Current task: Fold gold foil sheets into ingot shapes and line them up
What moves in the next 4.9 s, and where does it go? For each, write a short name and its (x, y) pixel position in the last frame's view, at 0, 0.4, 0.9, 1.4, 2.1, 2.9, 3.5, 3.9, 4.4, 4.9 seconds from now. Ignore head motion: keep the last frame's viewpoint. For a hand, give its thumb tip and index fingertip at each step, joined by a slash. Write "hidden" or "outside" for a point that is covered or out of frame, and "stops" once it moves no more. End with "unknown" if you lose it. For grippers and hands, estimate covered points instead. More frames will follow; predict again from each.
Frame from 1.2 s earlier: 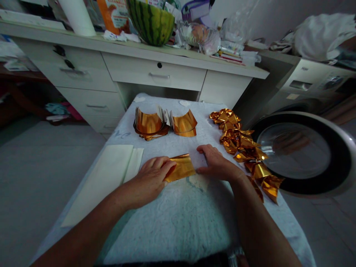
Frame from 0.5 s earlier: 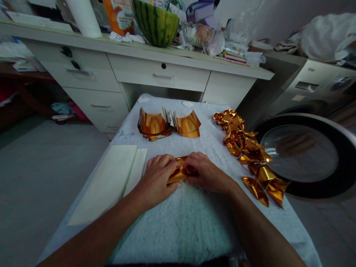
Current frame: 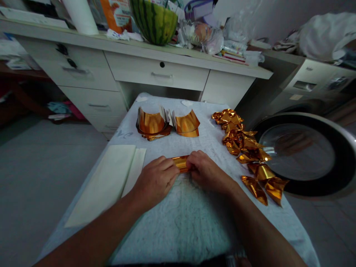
left hand: (178, 173)/(176, 179) (171, 167)/(174, 172) (176, 175)/(177, 179) (174, 169)/(173, 176) (172, 170)/(169, 177) (173, 168)/(167, 174) (172, 169)/(167, 171) (172, 168)/(167, 172) (173, 169)/(177, 170) (170, 183)/(178, 176)
right hand: (196, 170)/(190, 172) (192, 163)/(189, 167) (194, 173)/(192, 175) (194, 168)/(195, 172) (193, 168)/(195, 170) (194, 167)/(195, 171) (193, 167)/(196, 171) (194, 167)/(197, 170) (194, 166)/(195, 166) (192, 169)/(189, 170)

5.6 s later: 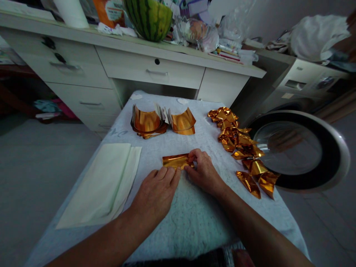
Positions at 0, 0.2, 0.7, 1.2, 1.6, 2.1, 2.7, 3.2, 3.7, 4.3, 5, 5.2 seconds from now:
gold foil sheet with white back: (177, 162) (177, 161) (177, 161) (178, 162) (178, 162) (178, 162) (178, 164) (178, 158) (179, 157) (184, 155) (175, 147) (172, 146)
left hand: (167, 182)/(179, 172) (167, 182)/(179, 171) (166, 184)/(176, 172) (157, 185)/(169, 173) (155, 185)/(167, 174) (160, 181)/(166, 179) (167, 171)/(167, 174) (174, 165)/(164, 143) (172, 156)/(170, 148) (166, 153)/(162, 144) (185, 165)/(185, 160) (180, 158)/(178, 156)
right hand: (187, 167)/(188, 159) (186, 166)/(187, 159) (179, 165)/(185, 158) (184, 165)/(187, 153) (192, 164)/(196, 151) (196, 163)/(195, 159) (191, 164)/(190, 161) (194, 158)/(196, 161) (193, 163)/(192, 161) (197, 153)/(199, 156) (187, 168)/(181, 155) (184, 174)/(177, 159)

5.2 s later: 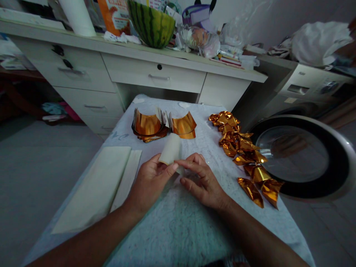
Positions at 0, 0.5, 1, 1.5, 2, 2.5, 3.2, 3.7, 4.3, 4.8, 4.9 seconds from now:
gold foil sheet with white back: (171, 151) (185, 163) (182, 171) (182, 174) (183, 173) (182, 172) (181, 168) stops
left hand: (179, 163)/(177, 161) (180, 168)/(178, 163) (168, 167)/(171, 167) (170, 172)/(181, 172) (175, 180)/(183, 174) (174, 180)/(184, 176) (172, 177)/(178, 163) (170, 174)/(175, 162) (169, 172)/(166, 162) (168, 172)/(162, 167) (168, 172)/(163, 166)
right hand: (183, 179)/(175, 164) (201, 154)/(199, 156) (194, 163)/(195, 163) (194, 167)/(192, 169) (202, 182)/(191, 172) (191, 184)/(187, 183) (188, 170)/(187, 174) (189, 168)/(188, 171) stops

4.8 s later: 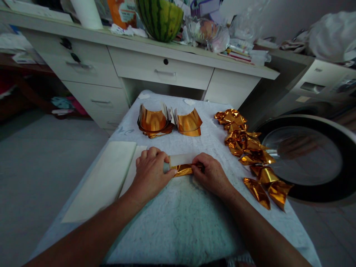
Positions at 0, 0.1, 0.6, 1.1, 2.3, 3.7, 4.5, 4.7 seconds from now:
left hand: (172, 169)/(167, 163) (172, 168)/(168, 162) (172, 168)/(171, 164) (173, 166)/(171, 164) (173, 167)/(170, 163) (173, 167)/(170, 163) (172, 167)/(169, 158) (172, 167)/(172, 154)
right hand: (194, 167)/(193, 168) (194, 168)/(193, 168) (193, 166)/(194, 169) (193, 166)/(194, 168) (193, 164)/(193, 160) stops

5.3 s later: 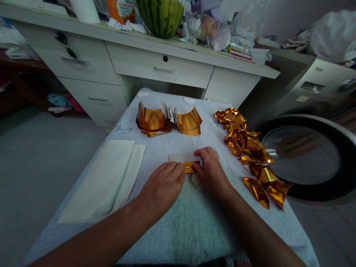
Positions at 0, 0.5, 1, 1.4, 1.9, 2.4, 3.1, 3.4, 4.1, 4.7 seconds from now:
left hand: (176, 175)/(182, 173) (173, 185)/(183, 172) (162, 189)/(174, 177) (162, 188)/(174, 177) (162, 189)/(173, 178) (164, 187)/(172, 179) (171, 171)/(178, 170) (172, 167)/(181, 165) (177, 173)/(183, 168) (182, 171)/(182, 176)
right hand: (197, 164)/(193, 156) (190, 165)/(186, 167) (182, 168)/(185, 163) (182, 169)/(185, 152) (197, 169)/(200, 143) (206, 166)/(203, 152) (194, 169)/(191, 168) (199, 167)/(195, 167) (192, 174)/(187, 175) (191, 172)/(190, 173)

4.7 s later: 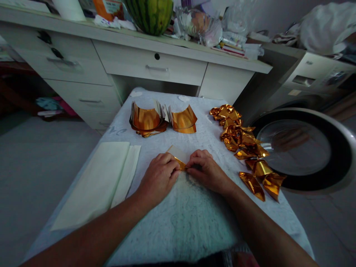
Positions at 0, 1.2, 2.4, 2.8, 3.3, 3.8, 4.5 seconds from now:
left hand: (179, 170)/(179, 174) (178, 166)/(178, 170) (178, 167)/(185, 164) (176, 168)/(185, 164) (175, 168)/(186, 164) (175, 168)/(186, 164) (173, 165)/(181, 158)
right hand: (188, 170)/(187, 171) (187, 165)/(189, 168) (184, 166)/(189, 157) (189, 167)/(189, 151) (194, 166)/(190, 150) stops

